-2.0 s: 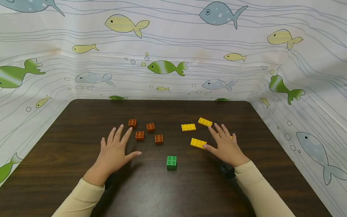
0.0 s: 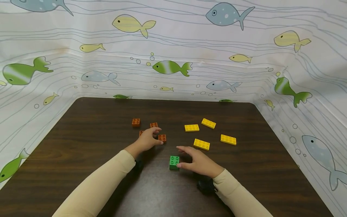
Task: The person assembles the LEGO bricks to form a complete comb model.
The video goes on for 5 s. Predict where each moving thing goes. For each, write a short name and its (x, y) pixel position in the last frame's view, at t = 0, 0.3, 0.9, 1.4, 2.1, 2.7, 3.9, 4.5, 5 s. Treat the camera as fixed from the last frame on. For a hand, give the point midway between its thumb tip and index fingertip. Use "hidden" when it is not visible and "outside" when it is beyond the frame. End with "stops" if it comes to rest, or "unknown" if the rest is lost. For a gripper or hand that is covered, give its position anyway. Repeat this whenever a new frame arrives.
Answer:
brown square LEGO brick: (162, 139) (162, 139) (162, 139) (163, 138) (163, 141) (168, 148) (174, 157) stops
left hand: (159, 136) (160, 138) (159, 140) (160, 139) (161, 142) (166, 151) (172, 160) stops
right hand: (174, 157) (172, 161) (172, 164) (172, 164) (172, 164) (172, 164) (173, 164) (172, 164) (173, 161)

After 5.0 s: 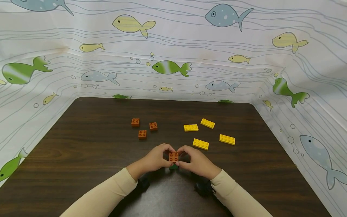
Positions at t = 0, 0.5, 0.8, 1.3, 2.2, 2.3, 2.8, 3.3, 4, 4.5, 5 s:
yellow rectangular LEGO plate: (201, 144) (201, 144) (201, 144) (201, 144) (201, 144) (201, 144) (201, 144) (200, 143) (194, 142) (184, 147) (182, 152)
right hand: (172, 160) (173, 161) (173, 161) (173, 162) (193, 139) (194, 139) (196, 141) (199, 146) (192, 146) (183, 151) (180, 155)

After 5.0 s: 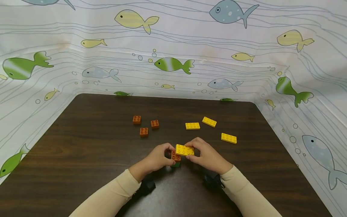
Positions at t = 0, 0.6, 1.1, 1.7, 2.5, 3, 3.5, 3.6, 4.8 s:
left hand: (173, 159) (172, 159) (173, 159) (173, 156) (173, 157) (173, 157) (161, 146) (156, 142) (141, 131)

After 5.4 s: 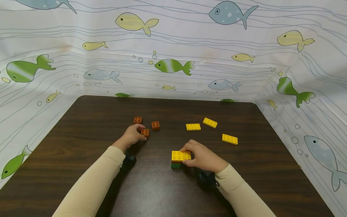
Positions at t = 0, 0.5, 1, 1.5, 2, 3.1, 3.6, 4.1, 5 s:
brown square LEGO brick: (145, 133) (145, 133) (144, 131) (149, 131) (155, 132) (171, 146) (175, 151) (177, 153) (178, 153)
left hand: (142, 134) (142, 135) (142, 133) (146, 133) (152, 134) (170, 149) (174, 154) (175, 156) (175, 157)

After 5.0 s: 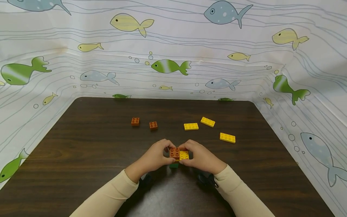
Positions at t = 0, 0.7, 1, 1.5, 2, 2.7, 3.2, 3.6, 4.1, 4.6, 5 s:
yellow rectangular LEGO plate: (228, 137) (228, 137) (228, 137) (228, 137) (228, 137) (228, 137) (228, 137) (227, 138) (226, 137) (222, 136) (211, 136)
right hand: (176, 158) (174, 156) (174, 157) (177, 153) (191, 145) (212, 133) (220, 134) (224, 137) (226, 138) (221, 137) (209, 136)

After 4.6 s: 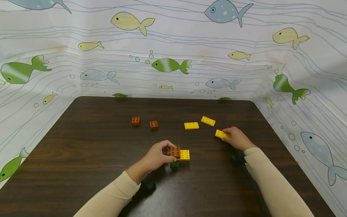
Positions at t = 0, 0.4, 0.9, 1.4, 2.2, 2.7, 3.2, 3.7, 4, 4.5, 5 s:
yellow rectangular LEGO plate: (222, 135) (212, 135) (198, 139) (190, 144) (181, 150) stops
left hand: (173, 156) (173, 156) (174, 156) (174, 156) (172, 156) (173, 156) (173, 156) (171, 151) (171, 152) (171, 153) (161, 139)
right hand: (221, 136) (209, 135) (194, 140) (187, 145) (178, 152) stops

